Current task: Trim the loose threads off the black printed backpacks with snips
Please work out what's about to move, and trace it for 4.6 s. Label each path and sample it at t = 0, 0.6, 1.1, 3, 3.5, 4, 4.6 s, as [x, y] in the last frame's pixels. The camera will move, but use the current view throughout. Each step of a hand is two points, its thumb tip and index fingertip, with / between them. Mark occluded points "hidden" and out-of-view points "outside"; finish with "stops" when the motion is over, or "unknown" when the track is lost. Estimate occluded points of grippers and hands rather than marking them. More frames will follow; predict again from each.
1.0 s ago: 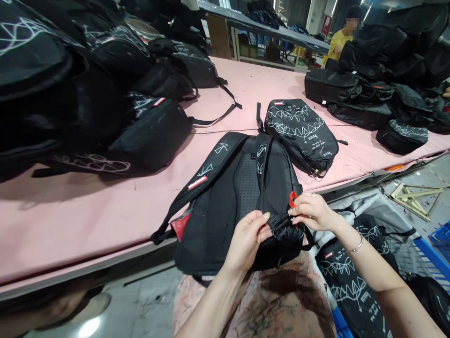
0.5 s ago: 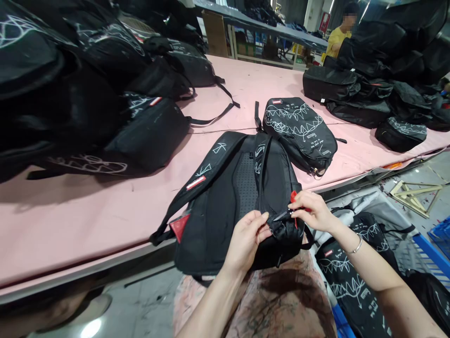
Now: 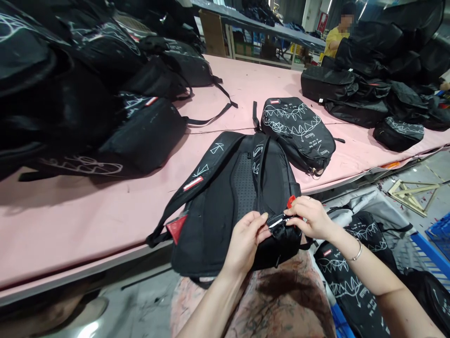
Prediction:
black printed backpack: [235, 205] [234, 205] [234, 205] hidden hidden [263, 177] [245, 201]
red-handled snips: [287, 213] [295, 221] [301, 223] hidden hidden [295, 221] [302, 228]
right hand: [287, 222]/[288, 216] [285, 232]/[282, 215] [300, 210]/[297, 217] unknown

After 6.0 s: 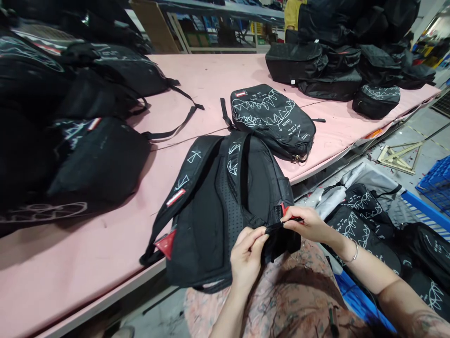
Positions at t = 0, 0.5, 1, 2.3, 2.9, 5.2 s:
black printed backpack: [226, 208] [224, 211] [211, 217] [215, 219] [214, 220] hidden
red-handled snips: [292, 219] [288, 222] [256, 239] [275, 232] [275, 227] hidden
left hand: [264, 238]/[267, 231] [252, 235]/[251, 228] [235, 243]/[234, 254] [247, 246]/[251, 244] [246, 246]/[250, 245] unknown
right hand: [284, 225]/[285, 225] [280, 216]/[278, 219] [242, 253]/[248, 244] [275, 241]/[272, 234] [276, 233]/[273, 230] unknown

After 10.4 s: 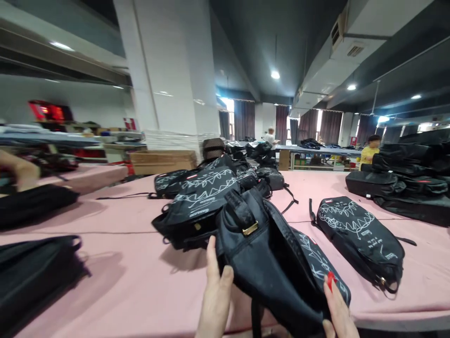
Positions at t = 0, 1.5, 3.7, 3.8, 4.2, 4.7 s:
black printed backpack: [278, 263] [291, 261] [318, 286] stops
red-handled snips: [330, 281] [287, 287] [327, 315] [324, 322] outside outside
right hand: [327, 314]/[327, 283] [289, 294]/[287, 285] [320, 313]/[320, 314] [320, 326]/[320, 324] outside outside

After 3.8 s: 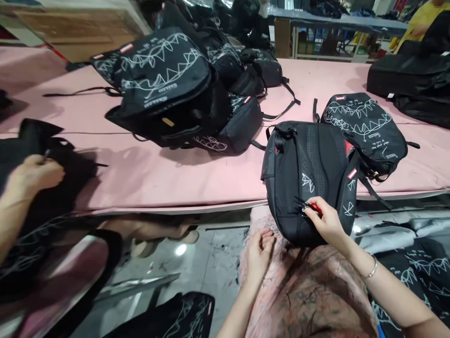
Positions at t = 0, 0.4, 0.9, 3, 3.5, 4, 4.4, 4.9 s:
black printed backpack: [309, 182] [310, 178] [308, 180] [290, 193] [281, 193] [287, 196] [278, 196] [273, 193]
red-handled snips: [311, 207] [298, 225] [293, 226] [370, 220] [370, 221] [377, 181] [352, 161] [351, 161]
left hand: [273, 236]/[270, 231] [283, 227]/[279, 225] [277, 229]/[279, 232] [305, 192]/[303, 183] [332, 226]/[337, 226] [318, 232]/[315, 246] [336, 181]/[338, 168] [331, 176]/[331, 175]
right hand: [307, 209]/[307, 207] [295, 227]/[296, 222] [291, 230]/[294, 229] [370, 203]/[365, 203] [371, 211]/[362, 204] [372, 180]/[369, 175] [355, 165]/[353, 159] [350, 162]/[349, 164]

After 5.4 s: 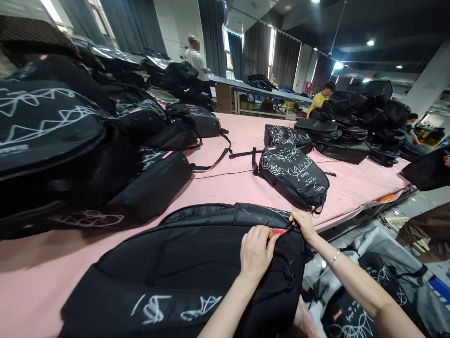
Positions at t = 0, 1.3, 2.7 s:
black printed backpack: [190, 277] [200, 278] [192, 285]
left hand: [276, 235]/[271, 239] [282, 228]/[276, 235] [274, 222]/[274, 229]
right hand: [293, 211]/[290, 223] [290, 223]/[290, 217] [288, 221]/[287, 218]

